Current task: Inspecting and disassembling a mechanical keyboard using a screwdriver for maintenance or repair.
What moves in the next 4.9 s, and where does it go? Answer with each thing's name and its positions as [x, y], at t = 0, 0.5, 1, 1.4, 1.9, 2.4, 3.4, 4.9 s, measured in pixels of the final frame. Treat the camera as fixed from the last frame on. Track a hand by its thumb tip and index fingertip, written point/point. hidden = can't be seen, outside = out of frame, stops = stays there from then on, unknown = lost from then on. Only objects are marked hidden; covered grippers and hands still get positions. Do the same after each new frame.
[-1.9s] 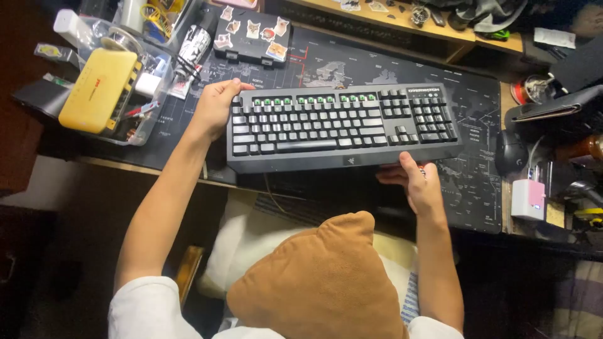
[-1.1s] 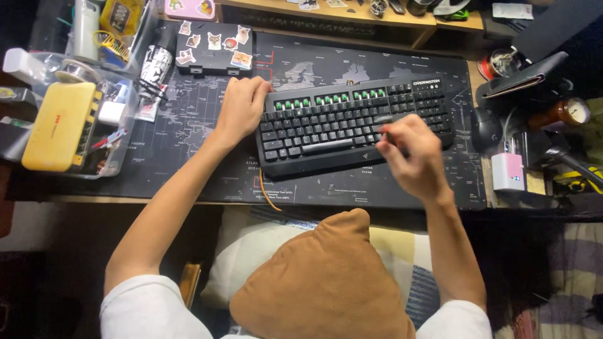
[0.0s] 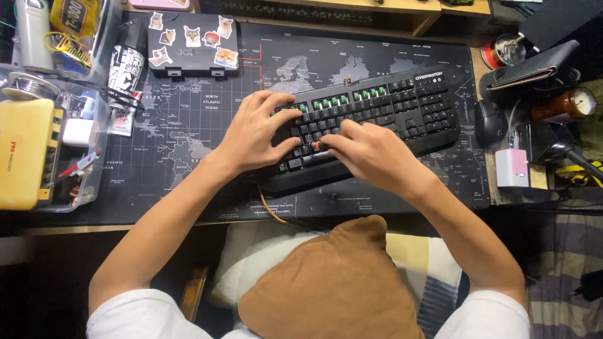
orange and black screwdriver: [319, 145] [327, 146] [329, 145] [338, 144] [330, 142] stops
left hand: [297, 141]/[299, 114] [302, 141]/[310, 136] [302, 141]/[301, 134] [258, 103]/[265, 100] [295, 142]/[306, 135] [312, 137]/[309, 133] [306, 137]/[305, 133] [310, 143]/[305, 133]
right hand: [329, 147]/[326, 143] [340, 154]/[334, 143] [344, 152]/[336, 142] [356, 149]/[350, 143] [346, 147]/[338, 142] [352, 148]/[346, 141] [340, 145]/[335, 140] [347, 150]/[340, 139]

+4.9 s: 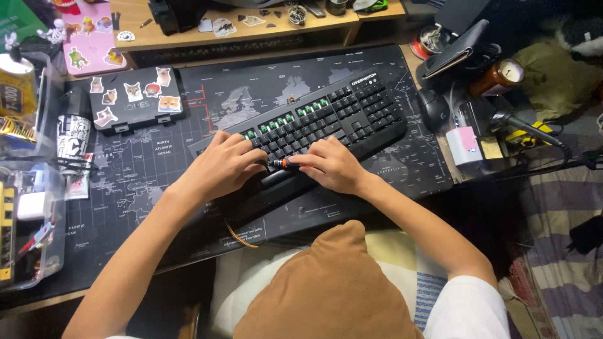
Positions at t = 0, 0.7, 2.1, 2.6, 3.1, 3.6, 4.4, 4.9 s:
black mechanical keyboard with orange underside: [303, 139] [302, 146] [302, 146] [308, 144] [304, 140] [287, 124] [288, 129] [290, 140]
orange and black screwdriver: [284, 163] [331, 115] [304, 137] [316, 138] [387, 94] [406, 87] [410, 83] [393, 88]
black keycap: hidden [175, 124] [173, 121] [183, 125] [192, 128] [150, 113] [148, 110] hidden
left hand: [264, 167]/[257, 159] [161, 121]/[174, 124] [154, 115]/[174, 125] [183, 111]/[189, 126] [186, 117]/[185, 136] [135, 107]/[148, 119] [132, 104]/[148, 115] [188, 110]/[190, 116]
right hand: [300, 166]/[290, 157] [319, 115]/[322, 119] [286, 130]/[289, 124] [310, 175]/[294, 106] [364, 91]/[388, 75] [382, 75]/[395, 64] [388, 74]/[394, 67] [374, 81]/[381, 72]

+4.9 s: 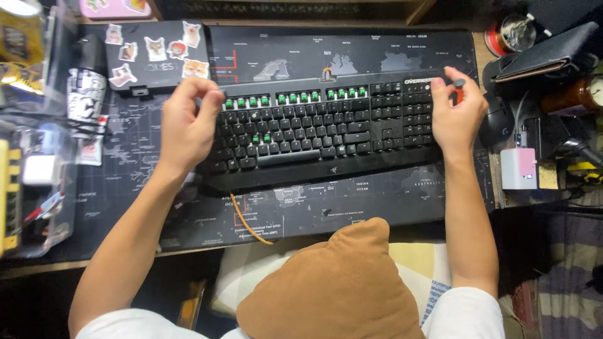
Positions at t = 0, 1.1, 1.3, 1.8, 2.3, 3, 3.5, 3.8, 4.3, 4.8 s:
orange and black screwdriver: [456, 91] [451, 93] [451, 93] [451, 95] [451, 94] [292, 164] [291, 159] [291, 159] [284, 121] [285, 117]
black keycap: hidden hidden hidden hidden hidden [206, 97] [214, 108] [211, 109] [219, 115] [230, 114]
left hand: [220, 88]/[221, 95] [278, 147]/[275, 137] [273, 132]/[270, 132] [273, 144]/[273, 143] [277, 146]/[276, 139] [204, 95]/[211, 94] [211, 102]/[217, 99] [206, 100]/[214, 98] [212, 107]/[222, 106] [227, 112]/[231, 106]
right hand: [436, 79]/[447, 69] [432, 83]/[443, 77] [432, 83]/[443, 78] [431, 84]/[442, 78] [432, 83]/[444, 78] [299, 159]/[277, 148] [294, 155]/[279, 147] [293, 155]/[277, 147] [291, 113]/[278, 114] [298, 112]/[278, 112]

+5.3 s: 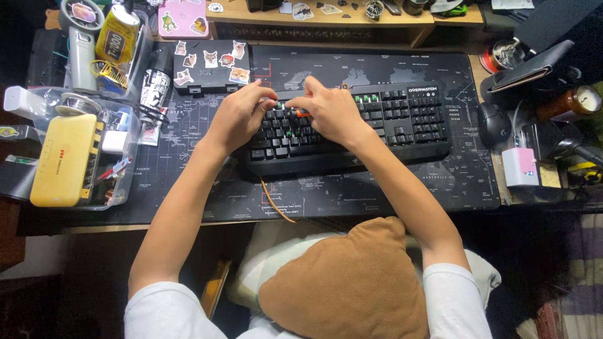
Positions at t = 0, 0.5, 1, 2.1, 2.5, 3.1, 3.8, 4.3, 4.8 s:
orange and black screwdriver: [301, 113] [300, 113] [306, 108] [334, 96] [336, 95] [338, 94] [343, 90] [345, 88] [361, 79]
left hand: [275, 102]/[275, 98] [276, 101]/[277, 96] [287, 106]/[289, 100] [304, 137]/[298, 129] [300, 135]/[298, 131] [302, 133]/[294, 134] [298, 136]/[294, 130] [299, 133]/[285, 110] [271, 105]/[282, 108]
right hand: [311, 105]/[294, 108] [309, 108]/[294, 108] [316, 104]/[304, 105] [340, 90]/[318, 83] [342, 89]/[320, 82] [343, 87]/[321, 82] [346, 85]/[325, 80] [346, 82]/[326, 78] [343, 77]/[324, 75]

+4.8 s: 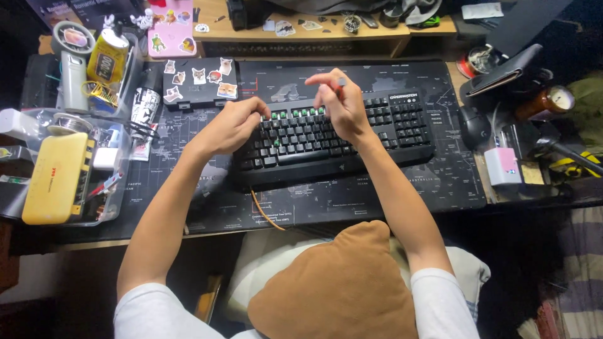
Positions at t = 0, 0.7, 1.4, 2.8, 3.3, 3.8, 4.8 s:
black mechanical keyboard with orange underside: [334, 139] [334, 139] [334, 139] [334, 139] [334, 139] [344, 146] [347, 148]
orange and black screwdriver: [339, 88] [320, 105] [305, 128] [349, 95] [357, 91] [475, 78] [452, 103]
left hand: [256, 116]/[267, 118] [281, 145]/[285, 127] [280, 145]/[284, 133] [277, 145]/[275, 147] [271, 138]/[267, 136] [276, 137]/[274, 127] [299, 146]/[260, 122]
right hand: [322, 86]/[305, 85] [299, 102]/[298, 117] [280, 137]/[272, 125] [331, 82]/[332, 71] [337, 75]/[339, 64] [500, 56]/[443, 65] [446, 100]/[442, 111]

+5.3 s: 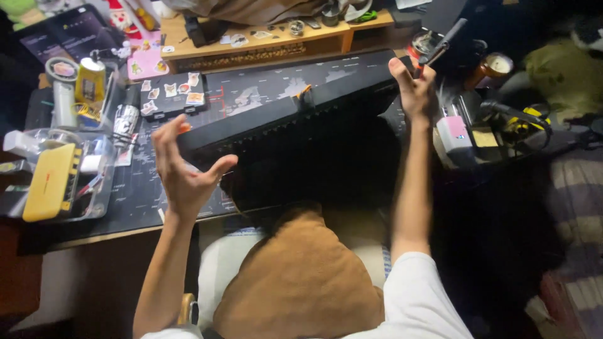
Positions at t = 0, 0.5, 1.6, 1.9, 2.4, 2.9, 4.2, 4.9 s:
black mechanical keyboard with orange underside: [297, 127] [328, 135] [329, 137] [332, 141] [329, 153] [327, 160] [272, 157] [274, 149]
orange and black screwdriver: [417, 70] [449, 75] hidden hidden hidden hidden [385, 122] [374, 111]
left hand: [235, 159]/[185, 119] [223, 188]/[221, 180] [96, 246]/[93, 248] [169, 230]/[180, 233] [211, 217]/[214, 213] [210, 215]/[218, 203] [246, 226]/[248, 218] [243, 224]/[249, 217]
right hand: [394, 61]/[406, 63] [438, 64]/[427, 70] [484, 93]/[451, 90] [483, 98]/[445, 94] [484, 125]/[450, 124] [480, 132]/[448, 126] [373, 108]/[374, 118] [367, 100]/[364, 108]

